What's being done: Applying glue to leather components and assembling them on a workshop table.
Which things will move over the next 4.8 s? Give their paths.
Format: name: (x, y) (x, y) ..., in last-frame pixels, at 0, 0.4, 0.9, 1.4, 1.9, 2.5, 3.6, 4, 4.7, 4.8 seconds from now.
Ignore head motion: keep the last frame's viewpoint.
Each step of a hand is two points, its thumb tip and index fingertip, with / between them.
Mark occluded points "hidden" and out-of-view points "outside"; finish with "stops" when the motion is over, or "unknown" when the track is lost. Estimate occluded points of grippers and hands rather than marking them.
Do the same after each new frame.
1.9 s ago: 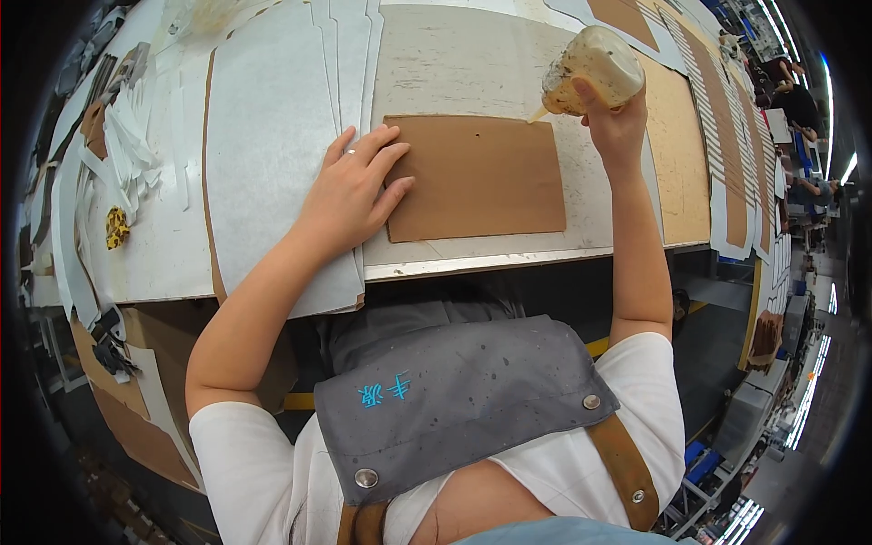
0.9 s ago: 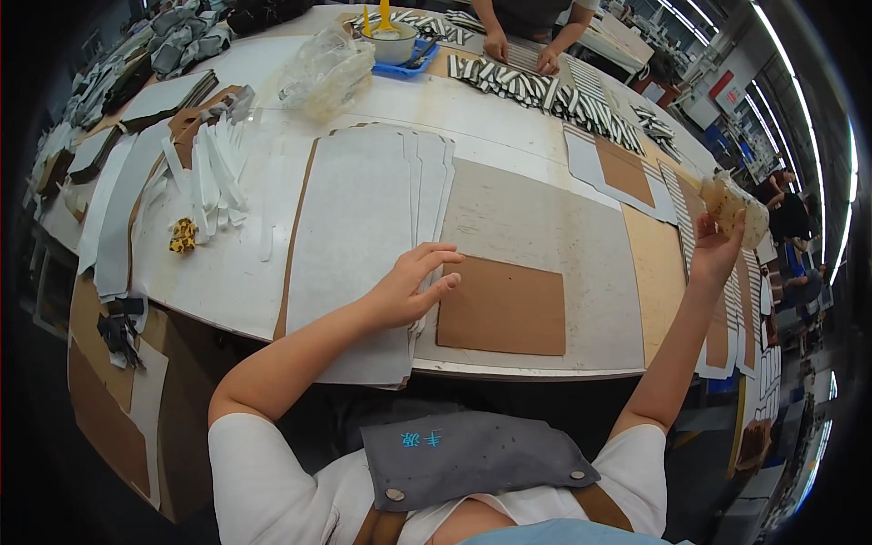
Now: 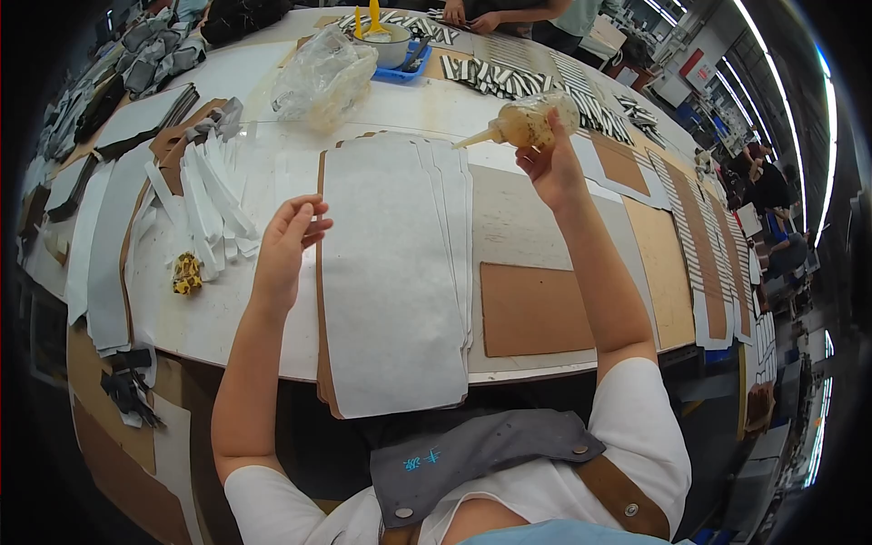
translucent glue squeeze bottle: (531, 123) (464, 108) (384, 99) (359, 107) (360, 110) (361, 128) (363, 136) (375, 138) (370, 130) (368, 133)
left hand: (312, 209)/(329, 203) (284, 205)/(294, 196) (323, 238)/(324, 226) (322, 241)/(324, 228) (321, 243)/(324, 229) (320, 243)/(323, 229) (302, 236)/(310, 224) (289, 237)/(297, 223) (290, 227)/(293, 215) (290, 229)/(292, 217)
right hand: (556, 108)/(527, 118) (488, 84)/(463, 106) (377, 86)/(387, 90) (354, 88)/(358, 95) (354, 91)/(359, 99) (353, 113)/(363, 117) (353, 127)/(359, 130) (390, 112)/(371, 141) (361, 120)/(372, 122) (359, 122)/(371, 126)

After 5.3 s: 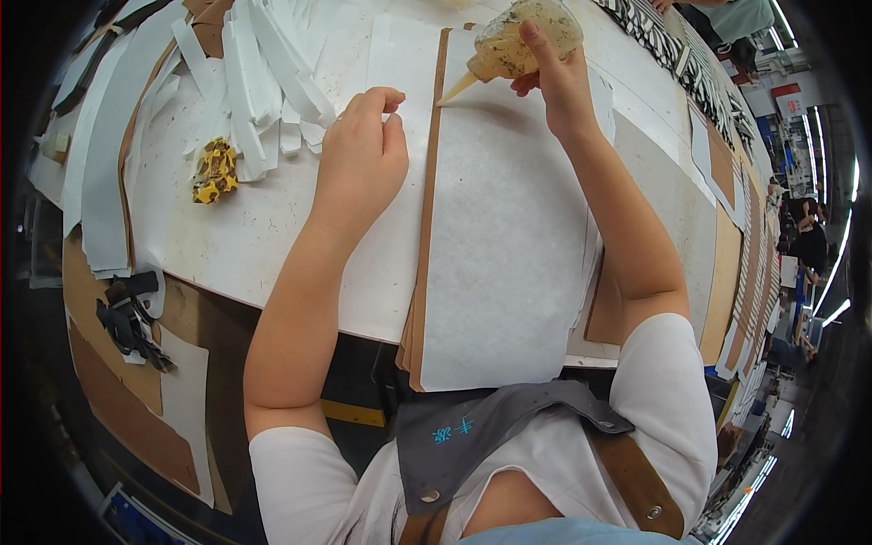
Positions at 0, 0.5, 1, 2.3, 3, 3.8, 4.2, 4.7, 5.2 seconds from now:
translucent glue squeeze bottle: (523, 41) (512, 60) (506, 96) (504, 160) (571, 161) (526, 152) (511, 185) (500, 251) (543, 224)
left hand: (390, 118)/(395, 100) (390, 118)/(394, 101) (391, 115)/(396, 102) (395, 103)/(395, 90) (373, 223)/(382, 201) (385, 349)/(419, 341) stops
right hand: (525, 23)/(521, 28) (513, 38)/(510, 43) (506, 78)/(500, 76) (496, 159)/(501, 135) (620, 143)/(554, 151) (538, 150)/(519, 125) (518, 183)/(504, 159) (512, 256)/(496, 220) (562, 230)/(531, 202)

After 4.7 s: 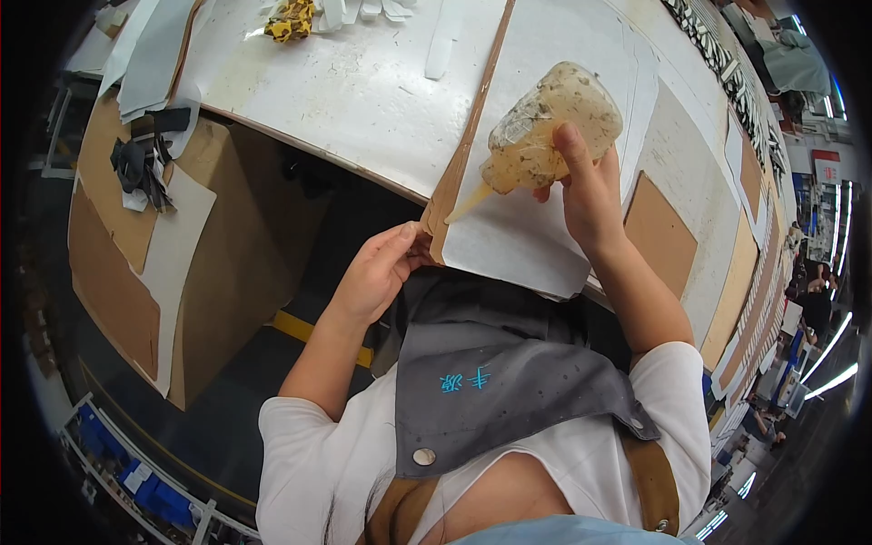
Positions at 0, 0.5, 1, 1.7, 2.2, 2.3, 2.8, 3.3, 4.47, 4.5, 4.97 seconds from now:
translucent glue squeeze bottle: (549, 129) (592, 111) (551, 159) (669, 72) (677, 44) (674, 39) (660, 14) outside outside outside outside
right hand: (563, 122)/(547, 110) (611, 109)/(582, 99) (561, 168)/(547, 139) (706, 80)/(648, 61) (708, 44)/(665, 37) (706, 38)/(664, 35) (685, 4)/(654, 7) outside outside outside outside

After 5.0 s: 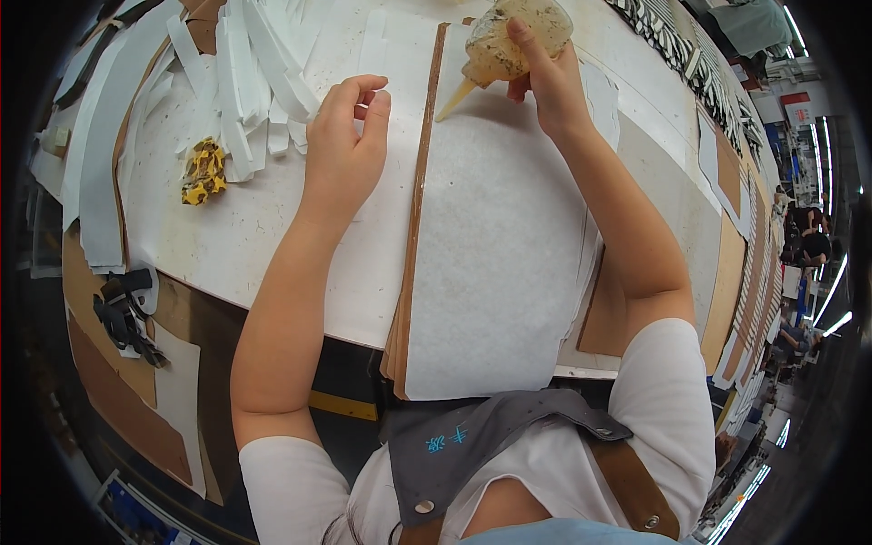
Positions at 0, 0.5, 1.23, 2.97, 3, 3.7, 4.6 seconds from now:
translucent glue squeeze bottle: (515, 40) (506, 97) (500, 221) (723, 247) (734, 261) (756, 331) (706, 332)
left hand: (382, 94)/(384, 84) (384, 90)/(380, 81) (379, 77)/(374, 68) (300, 74)/(308, 53) (301, 74)/(309, 52) (266, 101)/(259, 67) (249, 107)/(229, 101)
right hand: (516, 21)/(509, 27) (505, 85)/(503, 79) (498, 225)/(492, 189) (752, 266)/(708, 228) (757, 280)/(721, 243) (767, 354)/(751, 318) (716, 346)/(702, 325)

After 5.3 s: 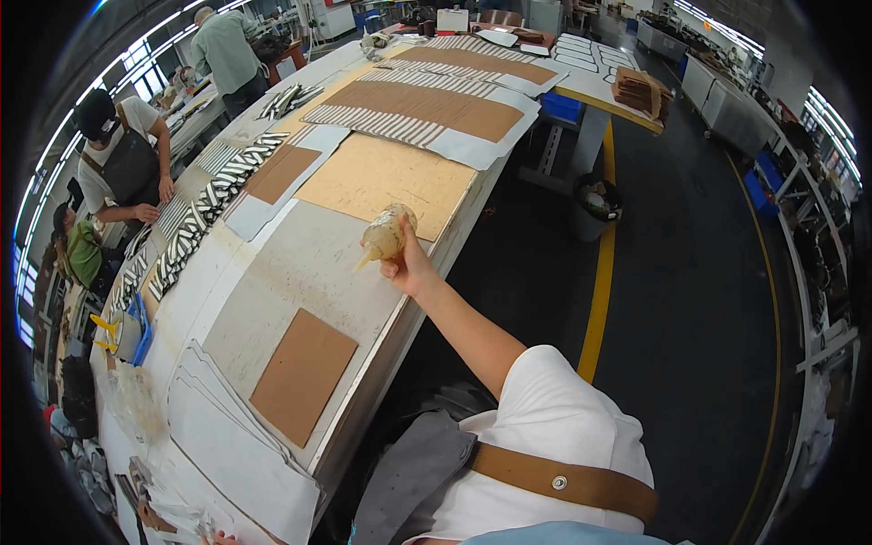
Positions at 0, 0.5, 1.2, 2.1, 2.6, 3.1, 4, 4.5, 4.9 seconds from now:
left hand: (210, 535)/(209, 539) (212, 537)/(206, 538) (222, 544)/(210, 542) outside outside outside outside outside/(200, 537) (271, 488)/(257, 470)
right hand: (407, 213)/(376, 234) (411, 212)/(380, 231) (411, 196)/(379, 222) (381, 238)/(405, 208) (377, 235)/(411, 219) (375, 237)/(407, 219) (338, 287)/(338, 270) (320, 357)/(310, 350) (309, 422)/(292, 412)

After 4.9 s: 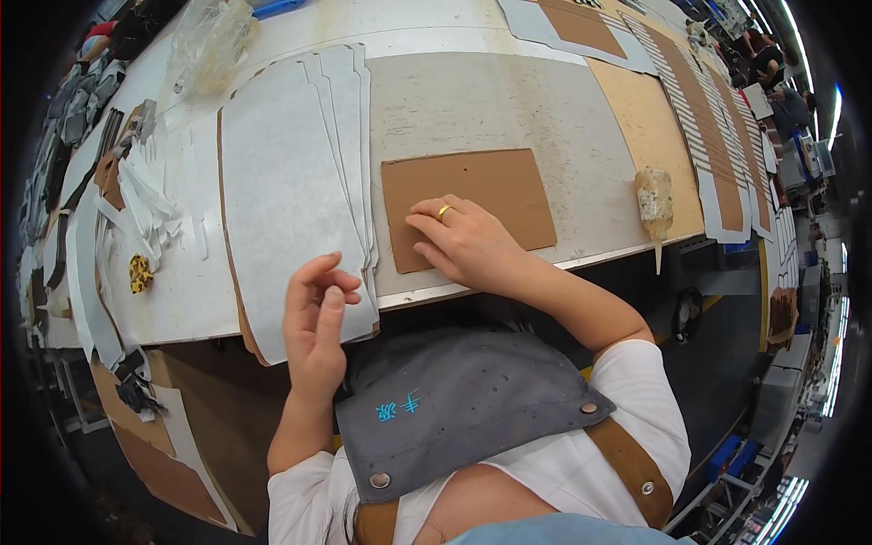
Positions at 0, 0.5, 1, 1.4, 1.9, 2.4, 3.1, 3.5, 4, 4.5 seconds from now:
brown rectangular leather piece: (467, 204) (467, 204) (474, 194) (476, 194) (596, 137) (583, 55) (437, 147) (379, 174) (229, 193) (129, 214)
left hand: (328, 295)/(328, 258) (388, 264)/(394, 239) (415, 255)/(397, 207) (433, 250)/(421, 210) (451, 253)/(445, 222) (431, 213)/(426, 181) (340, 190)/(356, 166) (325, 191)/(336, 188) (207, 171)/(208, 143) (102, 172)/(111, 132)
right hand: (422, 248)/(415, 222) (391, 230)/(397, 214) (424, 202)/(422, 197) (434, 193)/(430, 189) (651, 101)/(634, 91) (642, 32)/(611, 14) (538, 91)/(490, 82) (472, 128)/(447, 122) (411, 103)/(404, 94) (296, 150)/(280, 178)

